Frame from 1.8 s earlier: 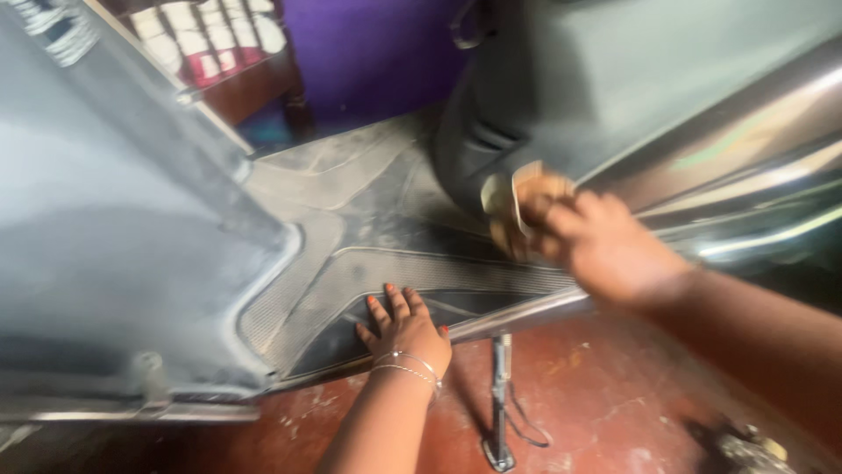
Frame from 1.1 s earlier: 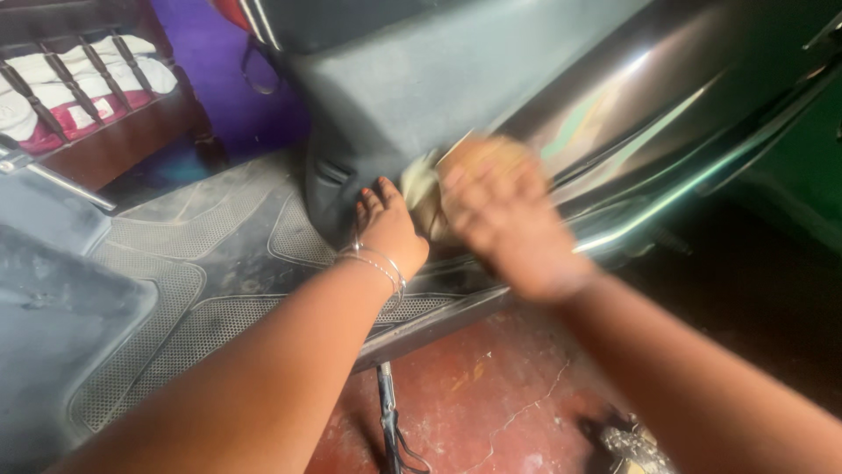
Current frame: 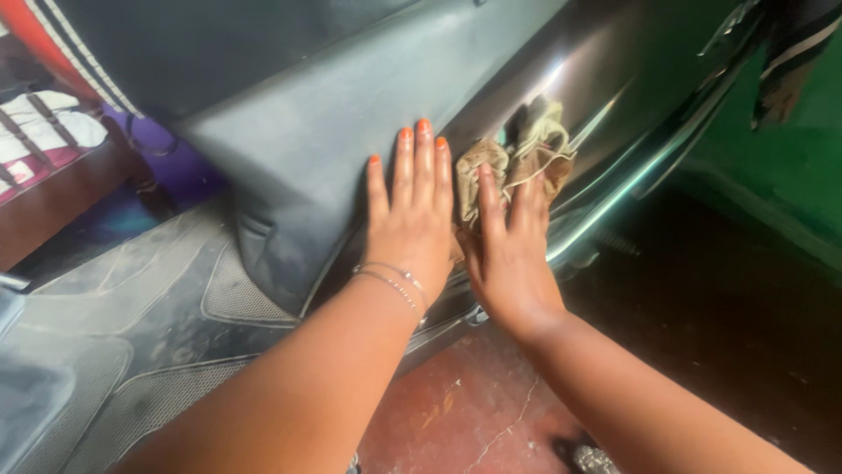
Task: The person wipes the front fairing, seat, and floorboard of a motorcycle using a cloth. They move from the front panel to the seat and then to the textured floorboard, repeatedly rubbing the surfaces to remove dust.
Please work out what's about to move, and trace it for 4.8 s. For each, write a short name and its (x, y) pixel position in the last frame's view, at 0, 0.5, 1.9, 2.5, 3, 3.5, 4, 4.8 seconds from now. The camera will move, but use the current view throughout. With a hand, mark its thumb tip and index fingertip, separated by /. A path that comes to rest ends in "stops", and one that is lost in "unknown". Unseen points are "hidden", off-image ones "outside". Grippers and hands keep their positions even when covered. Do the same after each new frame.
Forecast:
tan and cream cloth: (516, 165) (565, 123) (566, 121) (459, 143) (359, 244) (450, 166) (427, 233) (511, 263)
left hand: (436, 218)/(439, 136) (445, 230)/(437, 139) (423, 356)/(373, 303) (387, 257)/(314, 234) (318, 258)/(364, 289) (351, 254)/(319, 233) (401, 240)/(307, 258) (407, 228)/(334, 265)
right hand: (465, 230)/(488, 159) (513, 182)/(559, 100) (509, 178)/(550, 105) (420, 222)/(423, 161) (392, 243)/(340, 213) (468, 153)/(473, 120) (474, 293)/(424, 268) (462, 285)/(491, 256)

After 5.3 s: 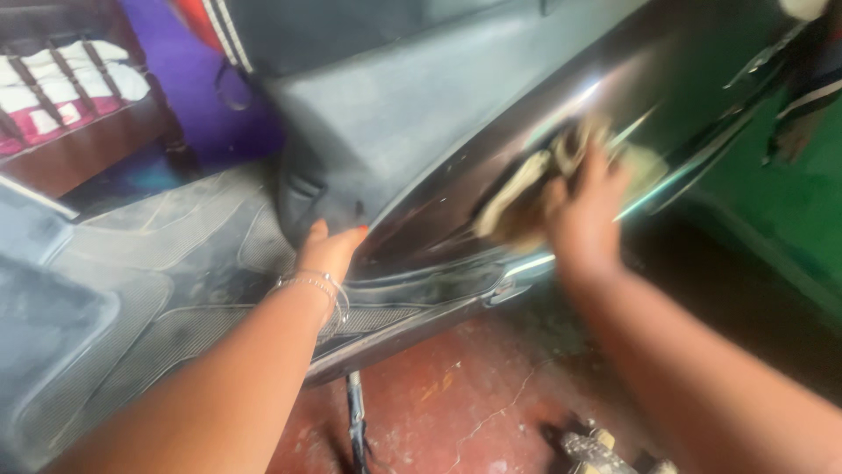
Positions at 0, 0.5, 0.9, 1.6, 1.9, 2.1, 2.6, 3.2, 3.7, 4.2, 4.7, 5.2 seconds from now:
tan and cream cloth: (566, 182) (424, 184) (351, 194) (314, 247) (313, 258) (288, 263) (253, 273) (225, 276) (210, 278) (199, 276) (212, 288) (160, 309)
left hand: (362, 230)/(321, 224) (346, 276)/(308, 234) (326, 295)/(287, 262) (312, 297)/(275, 268) (241, 319)/(228, 282) (230, 311)/(215, 282) (217, 306)/(192, 279) (206, 307)/(179, 283) (199, 305)/(172, 285) (185, 302)/(170, 282) (236, 316)/(210, 281) (172, 339)/(131, 328)
right hand: (559, 184)/(598, 129) (397, 255)/(388, 233) (360, 252)/(333, 226) (320, 294)/(298, 267) (322, 297)/(293, 271) (290, 311)/(267, 276) (254, 328)/(247, 293) (225, 329)/(224, 307) (216, 317)/(204, 296) (191, 305)/(189, 274) (268, 305)/(257, 276) (266, 300)/(260, 280)

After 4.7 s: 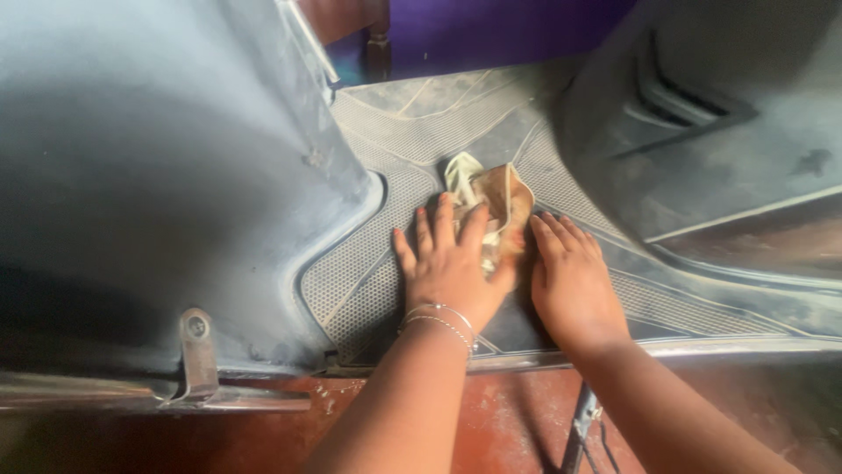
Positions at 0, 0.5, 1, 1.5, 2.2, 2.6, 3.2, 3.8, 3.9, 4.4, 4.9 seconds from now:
tan and cream cloth: (487, 211) (416, 213) (417, 215) (432, 201) (479, 216) (508, 220) (515, 207) (539, 207) (534, 201) (557, 219) (558, 206)
left hand: (508, 256)/(481, 202) (419, 252)/(379, 222) (418, 252)/(402, 221) (429, 228)/(413, 201) (473, 239)/(456, 203) (482, 210)/(445, 171) (476, 221)/(472, 191) (491, 244)/(475, 205) stops
right hand: (542, 256)/(537, 216) (539, 249)/(533, 221) (536, 253)/(534, 222) (533, 250)/(529, 221) (538, 248)/(532, 220) (537, 267)/(514, 207) (476, 265)/(493, 208) (504, 251)/(521, 220) (503, 232)/(514, 204) (558, 262)/(547, 232) (527, 260)/(550, 216)

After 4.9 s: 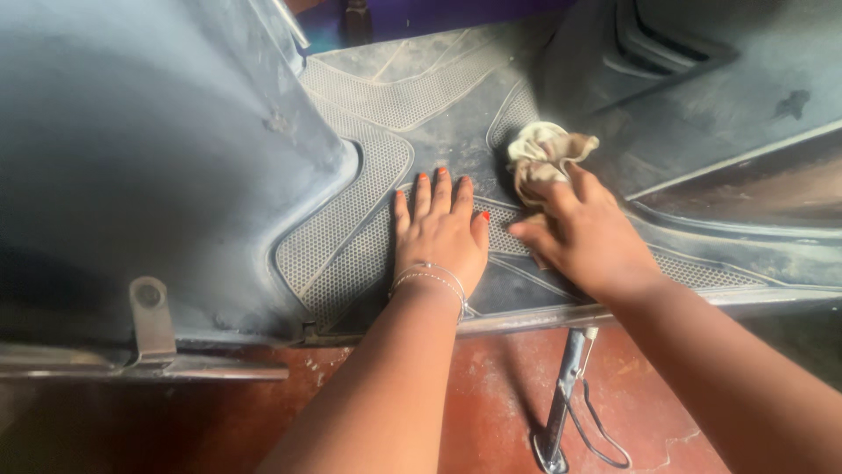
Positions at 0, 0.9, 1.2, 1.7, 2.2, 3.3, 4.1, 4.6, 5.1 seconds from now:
tan and cream cloth: (547, 169) (560, 191) (550, 158) (555, 194) (548, 158) (462, 196) (431, 208) (361, 197) (341, 225)
left hand: (481, 216)/(461, 175) (473, 211)/(450, 176) (474, 211)/(449, 175) (462, 232)/(447, 188) (434, 222)/(415, 182) (434, 202)/(395, 164) (440, 247)/(439, 186) (354, 228)/(338, 199) (349, 275)/(315, 235)
right hand: (516, 228)/(539, 179) (542, 241)/(549, 203) (528, 200)/(540, 167) (531, 247)/(539, 208) (527, 208)/(542, 171) (449, 252)/(470, 186) (498, 244)/(489, 209) (488, 255)/(479, 219) (487, 261)/(479, 221)

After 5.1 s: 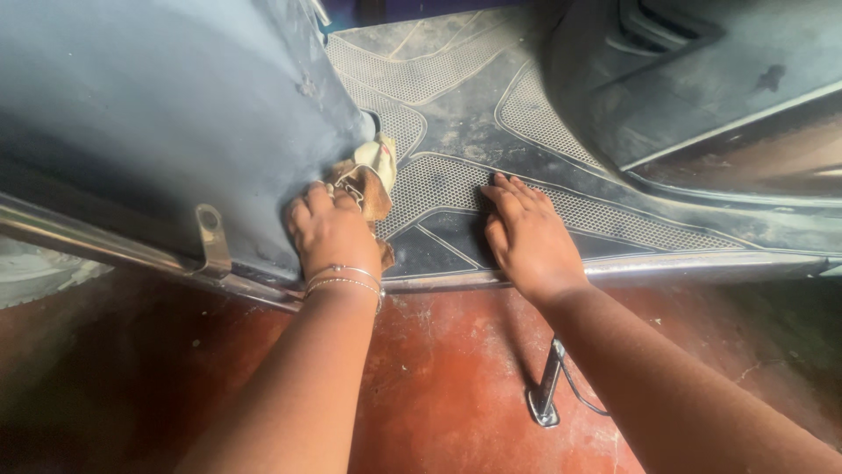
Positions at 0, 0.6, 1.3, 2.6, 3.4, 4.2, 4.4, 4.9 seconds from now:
tan and cream cloth: (366, 187) (477, 215) (588, 228) (552, 237) (538, 247) (535, 226) (613, 214) (510, 221)
left hand: (371, 231)/(342, 195) (461, 200)/(481, 193) (508, 249)/(498, 200) (525, 281)/(507, 210) (506, 288)/(498, 217) (493, 251)/(495, 208) (496, 249)/(496, 204) (474, 233)/(481, 199)
right hand: (494, 220)/(488, 186) (484, 255)/(483, 187) (629, 265)/(623, 216) (584, 295)/(559, 243) (583, 302)/(551, 255) (550, 271)/(548, 229) (614, 258)/(628, 211) (514, 273)/(519, 219)

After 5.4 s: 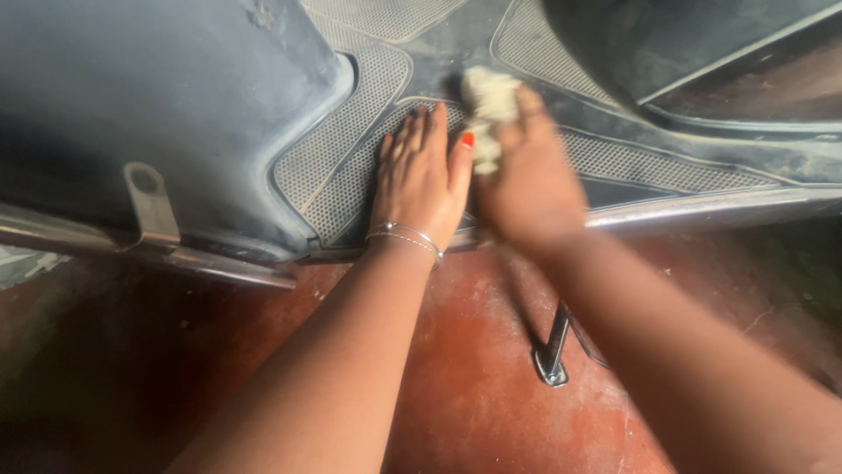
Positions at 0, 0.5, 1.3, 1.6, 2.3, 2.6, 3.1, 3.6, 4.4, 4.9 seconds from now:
tan and cream cloth: (495, 125) (587, 132) (499, 157) (573, 121) (501, 177) (517, 146) (511, 143) (506, 151) (510, 158) (491, 128)
left hand: (464, 139)/(435, 103) (460, 135)/(430, 104) (486, 164)/(452, 110) (476, 161)/(450, 115) (509, 192)/(476, 120) (499, 134)/(505, 112) (480, 140)/(504, 105) (480, 153)/(506, 108) (482, 159)/(503, 114) (466, 154)/(422, 81)
right hand: (491, 175)/(500, 123) (584, 177)/(585, 119) (518, 209)/(515, 153) (566, 167)/(573, 114) (565, 212)/(560, 177) (604, 300)/(628, 287) (579, 439)/(594, 373) outside/(607, 397) (622, 451)/(611, 413) (687, 364)/(689, 336)

